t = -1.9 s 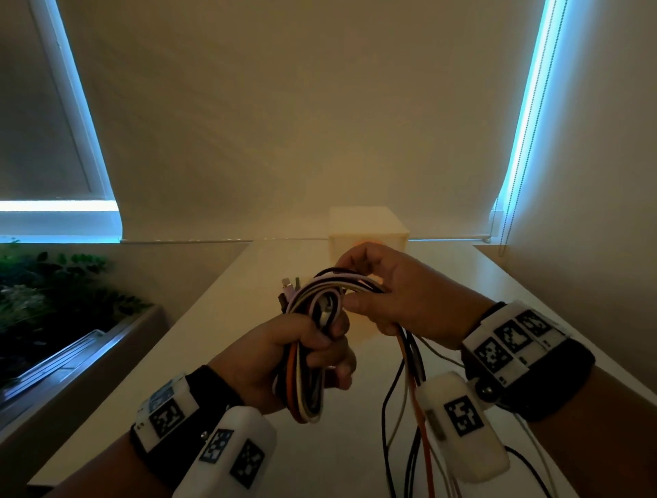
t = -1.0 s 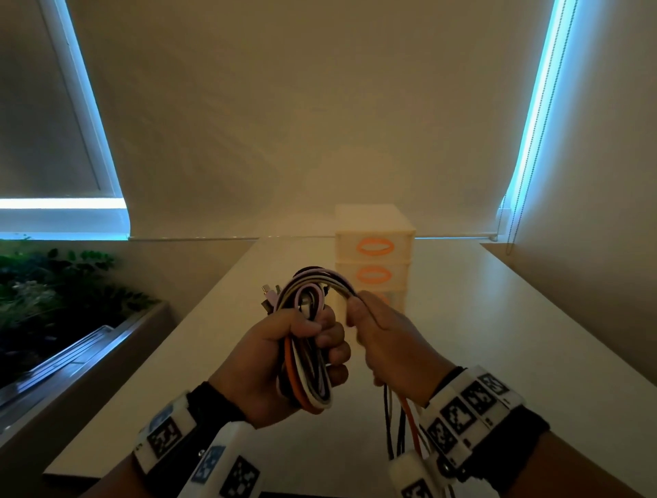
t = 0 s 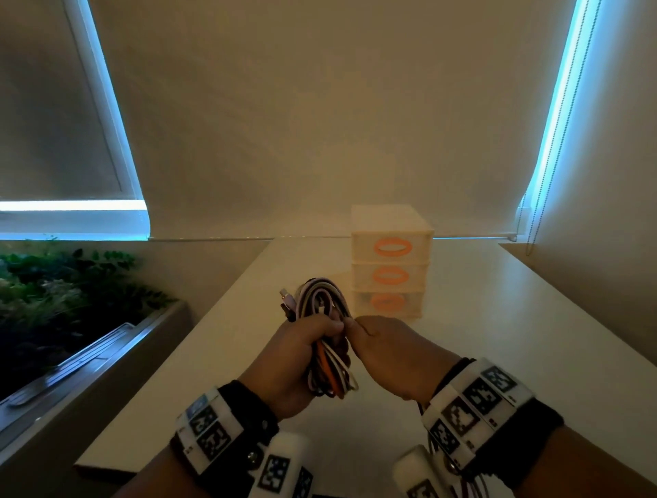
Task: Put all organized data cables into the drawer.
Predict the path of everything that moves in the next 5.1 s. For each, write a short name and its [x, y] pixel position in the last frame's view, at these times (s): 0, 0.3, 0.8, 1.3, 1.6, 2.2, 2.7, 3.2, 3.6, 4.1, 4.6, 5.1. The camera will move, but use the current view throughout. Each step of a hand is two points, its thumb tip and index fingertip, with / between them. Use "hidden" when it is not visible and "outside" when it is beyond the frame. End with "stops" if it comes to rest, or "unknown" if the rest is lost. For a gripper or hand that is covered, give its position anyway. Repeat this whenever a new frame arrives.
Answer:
bundle of multicolored data cables: [323, 337] [321, 335] [320, 329] [286, 306] [292, 305] [303, 296] [309, 297] [310, 302] [316, 300] [272, 292] [300, 294] [340, 348]
left hand: [345, 327]/[338, 333] [341, 326]/[355, 311] [336, 328]/[353, 297] [309, 284]/[306, 273] [307, 275]/[306, 274] [324, 265]/[320, 260] [332, 266]/[328, 275] [332, 274]/[322, 277] [333, 274]/[338, 272] [279, 253]/[272, 270] [333, 267]/[313, 281] [350, 268]/[373, 328]
right hand: [354, 318]/[347, 336] [346, 313]/[347, 341] [327, 303]/[334, 351] [342, 347]/[332, 384] [335, 357]/[345, 384] [339, 310]/[316, 333] [327, 317]/[321, 345] [332, 334]/[335, 363] [336, 328]/[347, 366] [329, 390]/[334, 409] [334, 379]/[345, 382] [347, 306]/[359, 295]

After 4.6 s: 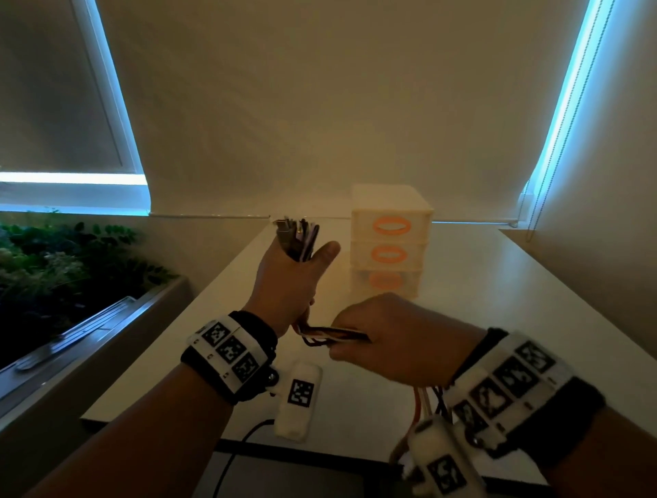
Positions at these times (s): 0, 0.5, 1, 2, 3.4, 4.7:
bundle of multicolored data cables: [299, 265] [335, 317] [354, 317] [338, 329] [336, 323] [320, 293]
left hand: [332, 241]/[312, 254] [349, 240]/[368, 299] [401, 317]/[391, 299] [371, 325]/[386, 315] [363, 314]/[369, 306] [339, 270]/[346, 261]
right hand: [329, 346]/[340, 350] [344, 275]/[356, 265] [350, 263]/[367, 240] [364, 246]/[368, 264] [362, 267]/[352, 300] [334, 272]/[318, 288]

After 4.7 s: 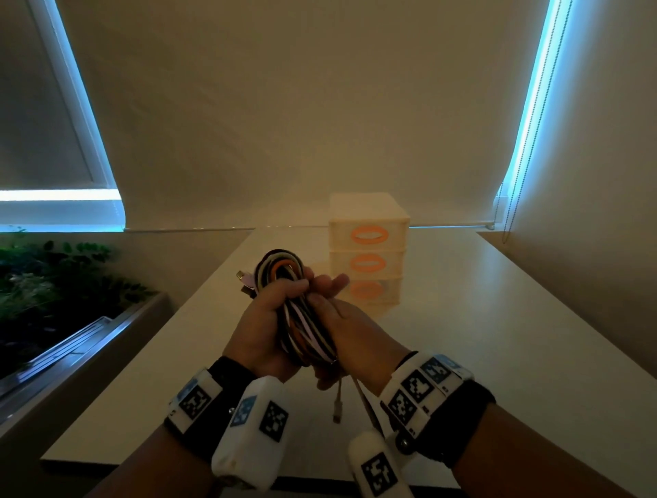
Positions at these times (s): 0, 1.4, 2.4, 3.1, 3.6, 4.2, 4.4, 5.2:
bundle of multicolored data cables: [295, 310] [279, 288] [335, 316] [367, 334] [361, 355] [341, 345] [320, 340] [331, 338]
left hand: [313, 285]/[320, 275] [291, 264]/[287, 262] [337, 277]/[352, 301] [382, 284]/[397, 299] [367, 296]/[400, 308] [367, 329]/[367, 323] [356, 314]/[342, 309] [360, 324]/[354, 320]
right hand: [309, 288]/[293, 304] [362, 351]/[359, 353] [382, 267]/[375, 274] [342, 248]/[369, 275] [348, 248]/[340, 289] [368, 255]/[366, 261] [364, 303]/[373, 265] [349, 280]/[338, 279]

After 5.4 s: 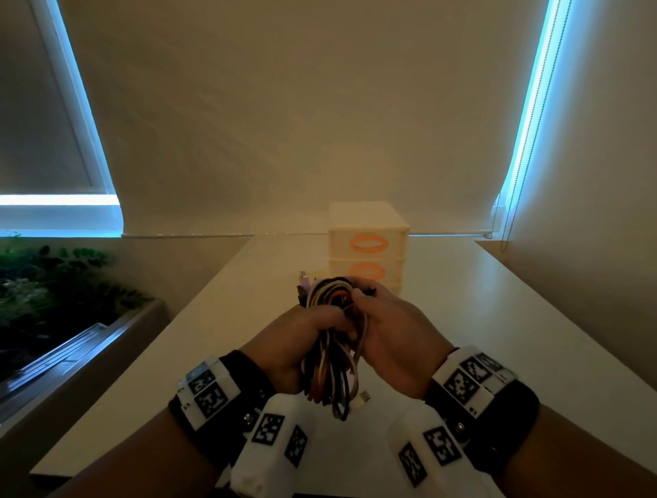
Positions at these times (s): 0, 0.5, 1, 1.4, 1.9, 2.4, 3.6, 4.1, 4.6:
bundle of multicolored data cables: [331, 344] [335, 352] [326, 323] [326, 312] [319, 319] [310, 331] [329, 313] [337, 289] [336, 287]
translucent drawer with orange handle: [366, 299] [366, 299] [366, 299] [366, 299] [366, 299] [366, 299] [369, 280] [371, 283] [370, 289]
left hand: [350, 328]/[361, 324] [364, 333]/[373, 328] [343, 308]/[340, 307] [341, 300]/[335, 298] [335, 311]/[324, 298] [325, 323]/[319, 318] [342, 314]/[345, 313] [352, 291]/[353, 284] [353, 287]/[354, 268]
right hand: [353, 291]/[337, 280] [353, 286]/[342, 277] [363, 300]/[354, 299] [357, 346]/[356, 341] [339, 346]/[336, 345] [366, 306]/[364, 306] [358, 296]/[356, 295] [374, 298]/[365, 298] [367, 300]/[361, 309]

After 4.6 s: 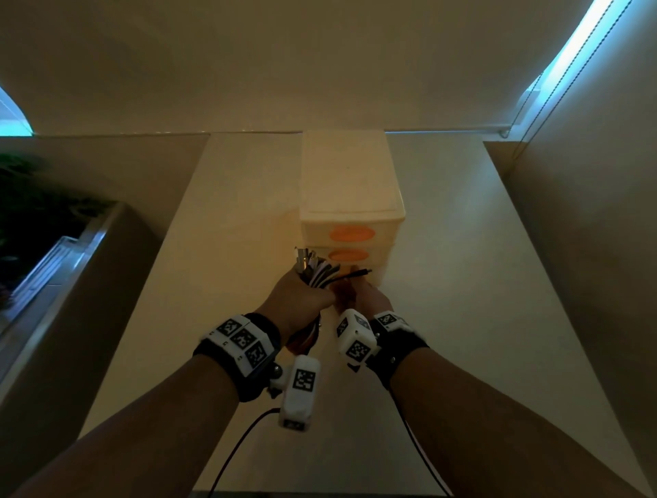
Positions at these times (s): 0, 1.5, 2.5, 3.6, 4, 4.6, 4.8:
bundle of multicolored data cables: [311, 298] [311, 301] [355, 278] [350, 289] [345, 311] [349, 303] [355, 300]
translucent drawer with orange handle: [351, 275] [343, 322] stops
left hand: [330, 296]/[332, 272] [333, 304]/[327, 290] [359, 286]/[330, 253] [363, 313]/[344, 278] [334, 291]/[339, 280] [350, 326]/[348, 276] [360, 338]/[343, 279]
right hand: [348, 277]/[342, 279] [350, 356]/[341, 371] [357, 281]/[354, 272] [352, 286]/[351, 289] [356, 286]/[364, 282] [348, 311]/[353, 281] [355, 326]/[349, 319]

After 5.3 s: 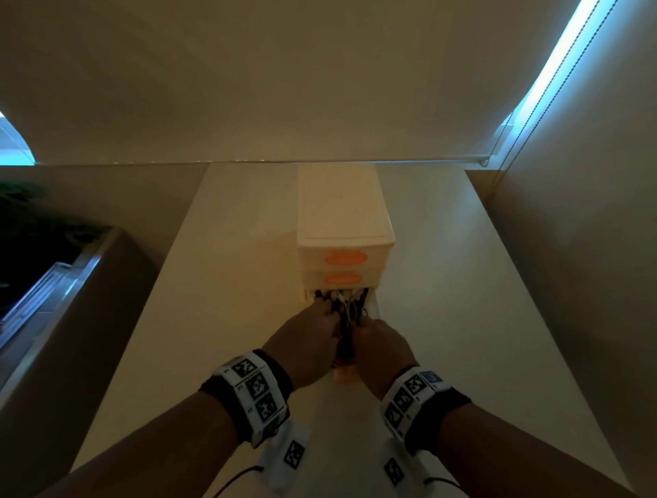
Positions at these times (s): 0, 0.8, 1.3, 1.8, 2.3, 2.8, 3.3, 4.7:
bundle of multicolored data cables: [345, 324] [341, 327] [344, 326] [341, 323] [340, 316] [336, 312] [334, 305] hidden
translucent drawer with orange handle: [346, 341] [346, 341] [342, 339] [339, 334] [340, 325] [338, 321] [340, 311] [341, 283]
left hand: [335, 330]/[340, 318] [329, 345]/[338, 304] [324, 363]/[328, 329] [329, 372]/[329, 311] [332, 356]/[328, 309] [329, 345]/[327, 300] [308, 353]/[320, 324] [320, 287]/[302, 271]
right hand: [340, 348]/[343, 333] [331, 355]/[326, 306] [358, 357]/[353, 326] [351, 371]/[345, 322] [351, 357]/[352, 326] [338, 347]/[339, 301] [333, 332]/[336, 307] [353, 288]/[381, 272]

